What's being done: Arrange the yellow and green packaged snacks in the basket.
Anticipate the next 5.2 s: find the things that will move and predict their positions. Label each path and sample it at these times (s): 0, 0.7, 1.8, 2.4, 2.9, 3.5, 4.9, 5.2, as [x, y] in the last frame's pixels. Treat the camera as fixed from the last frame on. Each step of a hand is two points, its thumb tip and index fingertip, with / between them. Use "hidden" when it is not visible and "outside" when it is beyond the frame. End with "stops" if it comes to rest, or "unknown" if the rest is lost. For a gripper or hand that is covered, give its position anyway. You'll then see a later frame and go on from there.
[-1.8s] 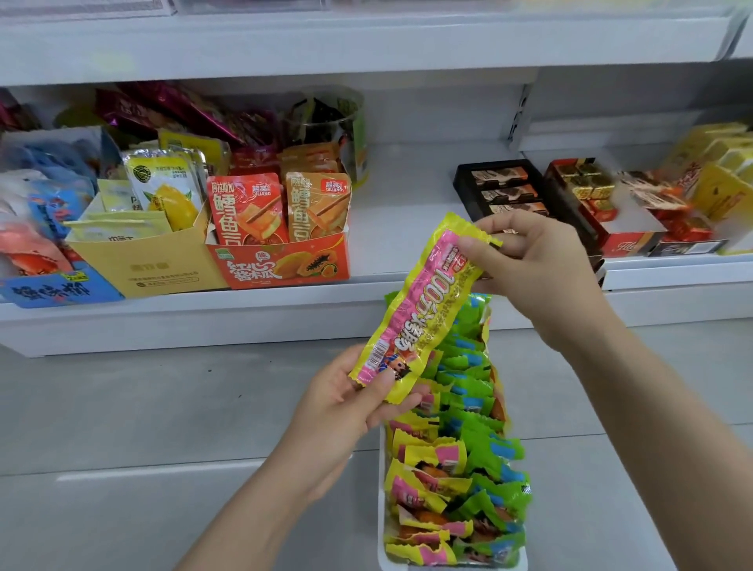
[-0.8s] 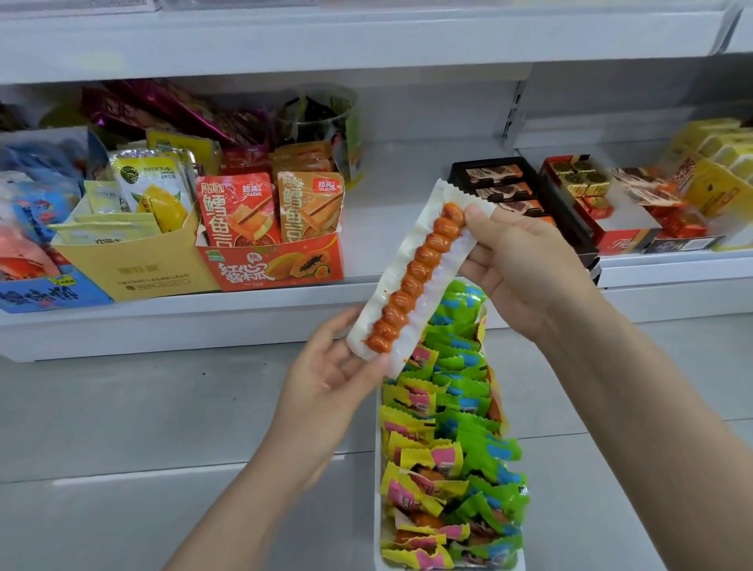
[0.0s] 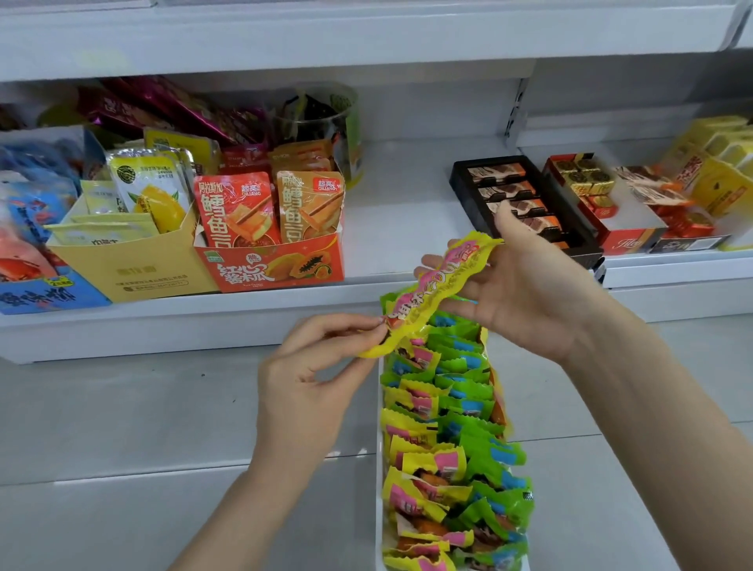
yellow and pink sausage packet: [433, 291] [487, 251] [405, 330] [407, 343] [408, 350] [402, 359] stops
yellow and pink sausage packet: hidden hidden hidden hidden hidden [409, 326] [406, 343] [413, 340]
left hand: [380, 348]/[386, 324] [421, 361]/[418, 335] [411, 389]/[409, 375] [406, 387]/[410, 373] [409, 383]/[409, 360] [411, 381]/[409, 358] [405, 382]/[405, 360] [399, 329]/[400, 330]
right hand: [484, 209]/[436, 253] [522, 206]/[507, 196] [427, 285]/[432, 293] [411, 308]/[422, 314] [410, 346]/[437, 351] [429, 311]/[430, 310] [403, 341]/[415, 324] [406, 344]/[421, 322]

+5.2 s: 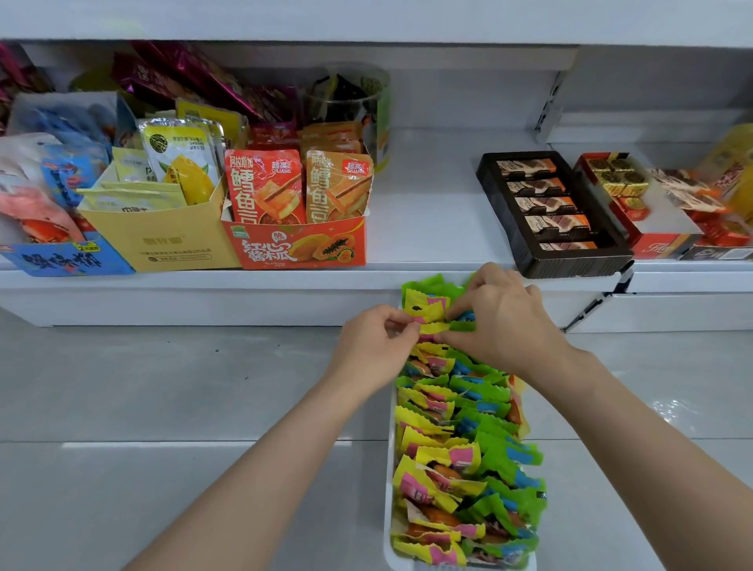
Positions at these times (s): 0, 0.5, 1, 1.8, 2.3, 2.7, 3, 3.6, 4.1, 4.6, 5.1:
yellow and pink sausage packet: [432, 330] [426, 327] [500, 234] [450, 269] [456, 290] [449, 300] [446, 299] [576, 208] [519, 235] [510, 247] [445, 292]
left hand: [418, 318]/[419, 320] [403, 331]/[410, 325] [359, 277]/[371, 263] [422, 327]/[424, 307] [435, 395]/[383, 301] [422, 375]/[418, 343] [401, 367]/[414, 347] [433, 331]/[438, 309] [441, 369]/[437, 357] [440, 370]/[435, 362] [447, 381]/[436, 367]
right hand: [424, 334]/[441, 313] [431, 333]/[442, 315] [536, 195]/[565, 211] [514, 197]/[450, 219] [507, 221]/[479, 223] [498, 230]/[469, 234] [495, 223]/[449, 257] [644, 163]/[615, 158] [574, 203]/[555, 176] [561, 217]/[540, 195] [472, 263]/[450, 242]

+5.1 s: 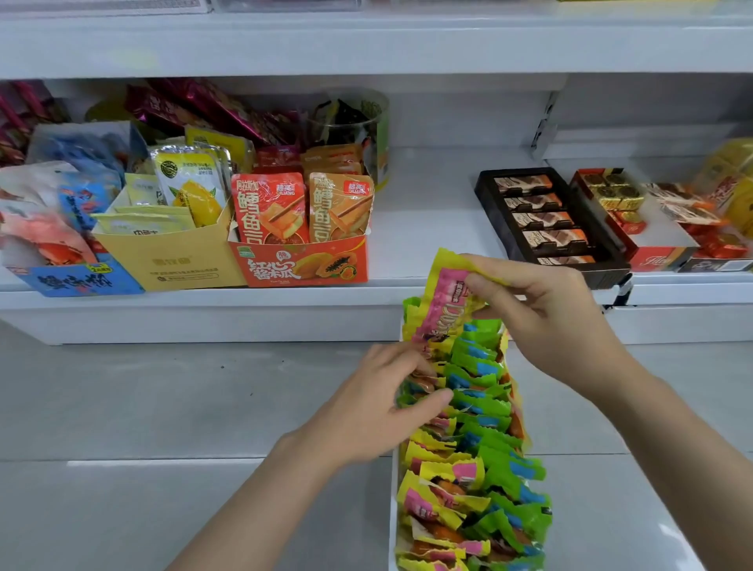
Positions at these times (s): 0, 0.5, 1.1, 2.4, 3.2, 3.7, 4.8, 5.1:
yellow and pink sausage packet: [445, 308] [434, 331] [420, 350] hidden hidden hidden hidden hidden
yellow and pink sausage packet: hidden hidden [422, 323] [470, 311] [467, 320] [454, 307] [450, 285] [480, 296]
left hand: [449, 396]/[438, 381] [449, 415]/[445, 389] [445, 417]/[433, 383] [427, 373]/[411, 329] [417, 373]/[419, 366] [409, 359]/[401, 366] [403, 336]/[403, 323] [420, 348]/[434, 347]
right hand: [470, 280]/[448, 259] [440, 306]/[440, 292] [428, 338]/[428, 334] [526, 220]/[530, 220] [517, 248]/[529, 255] [496, 242]/[477, 264] [527, 212]/[475, 248] [515, 232]/[496, 254]

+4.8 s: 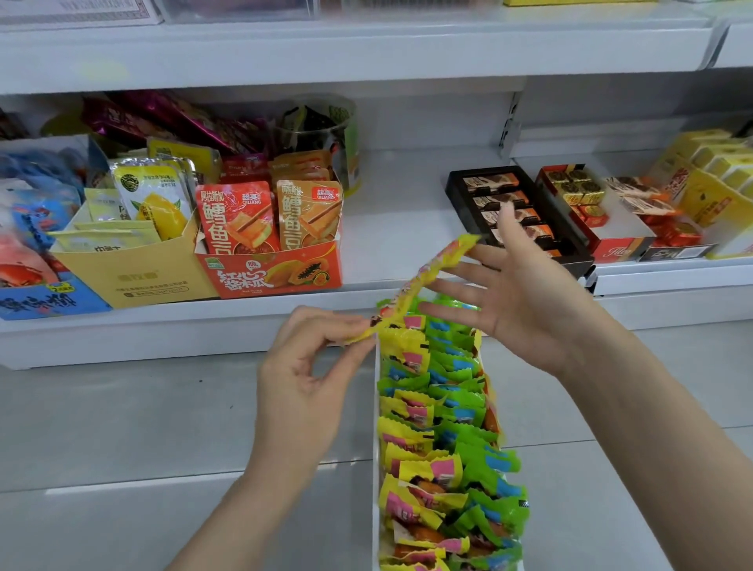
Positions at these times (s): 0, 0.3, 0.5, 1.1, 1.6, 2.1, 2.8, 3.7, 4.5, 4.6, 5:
yellow and pink sausage packet: [416, 286] [448, 296] [490, 257] [429, 296] [400, 330] [399, 342] [410, 346] hidden hidden hidden hidden
yellow and pink sausage packet: hidden hidden hidden hidden hidden hidden [404, 325] [460, 262] [435, 299] [424, 291] [442, 307]
left hand: [374, 339]/[371, 326] [391, 350]/[405, 349] [399, 345]/[386, 300] [412, 370]/[413, 365] [413, 371]/[412, 367] [409, 375]/[409, 366] [410, 374]/[409, 362] [397, 331]/[412, 324] [395, 367]/[361, 368] [387, 359]/[361, 372] [388, 374]/[369, 316]
right hand: [488, 211]/[442, 248] [477, 231]/[462, 254] [529, 214]/[516, 233] [450, 272]/[441, 263] [393, 309]/[390, 299] [387, 318]/[392, 305] [411, 305]/[415, 297] [502, 183]/[508, 184] [492, 236]/[488, 245] [478, 234]/[460, 256] [476, 242]/[456, 236]

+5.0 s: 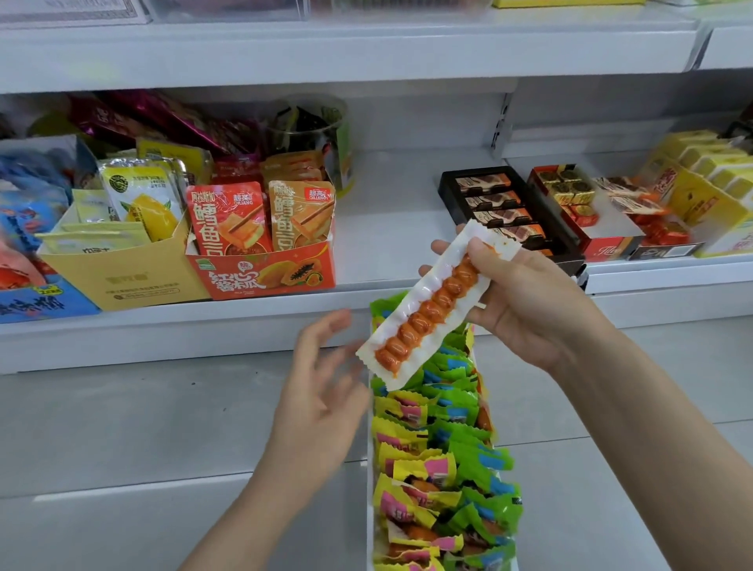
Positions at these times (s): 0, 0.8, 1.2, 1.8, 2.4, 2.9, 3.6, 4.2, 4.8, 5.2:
yellow and pink sausage packet: [434, 306] [432, 303] [510, 221] [408, 301] [391, 333] [394, 344] [394, 344] hidden hidden hidden
green and blue sausage packet: hidden hidden hidden hidden [390, 309] [396, 317] [393, 315] [458, 268] [422, 308] [434, 319]
left hand: [381, 374]/[362, 316] [359, 345]/[374, 323] [408, 345]/[400, 321] [412, 368]/[416, 352] [413, 371]/[410, 351] [407, 367]/[406, 349] [404, 373]/[404, 350] [425, 375]/[417, 339] [363, 371]/[381, 345] [384, 390]/[399, 359]
right hand: [468, 241]/[448, 236] [476, 241]/[460, 254] [555, 182]/[539, 179] [418, 273]/[408, 269] [389, 319]/[388, 318] [406, 304]/[410, 289] [405, 291]/[405, 291] [512, 193]/[523, 198] [484, 239]/[487, 245] [475, 250]/[447, 258]

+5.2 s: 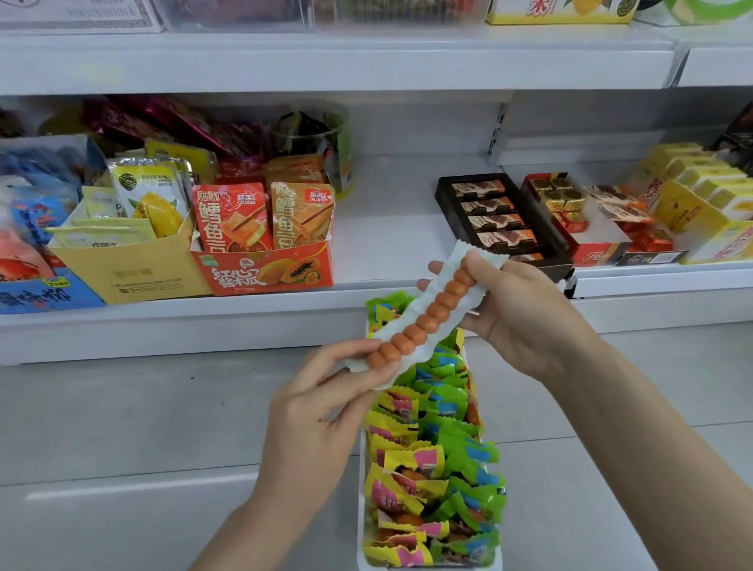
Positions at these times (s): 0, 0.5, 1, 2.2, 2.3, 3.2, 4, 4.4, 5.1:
green and blue sausage packet: [426, 316] [417, 319] [418, 312] [421, 280] [410, 293] [385, 318] [400, 334] hidden hidden
green and blue sausage packet: hidden hidden hidden hidden hidden hidden [387, 312] [383, 305] [428, 305]
left hand: [376, 381]/[392, 353] [399, 400]/[395, 350] [370, 358]/[381, 339] [406, 363]/[401, 338] [403, 363]/[401, 338] [400, 368]/[400, 342] [401, 369]/[396, 348] [399, 371]/[398, 346] [378, 382]/[384, 352]
right hand: [466, 252]/[440, 259] [447, 255]/[434, 260] [464, 237]/[435, 266] [444, 261]/[431, 243] [432, 273]/[420, 257] [393, 305]/[394, 292] [389, 302]/[389, 289] [390, 279]/[395, 281] [477, 231]/[488, 240]

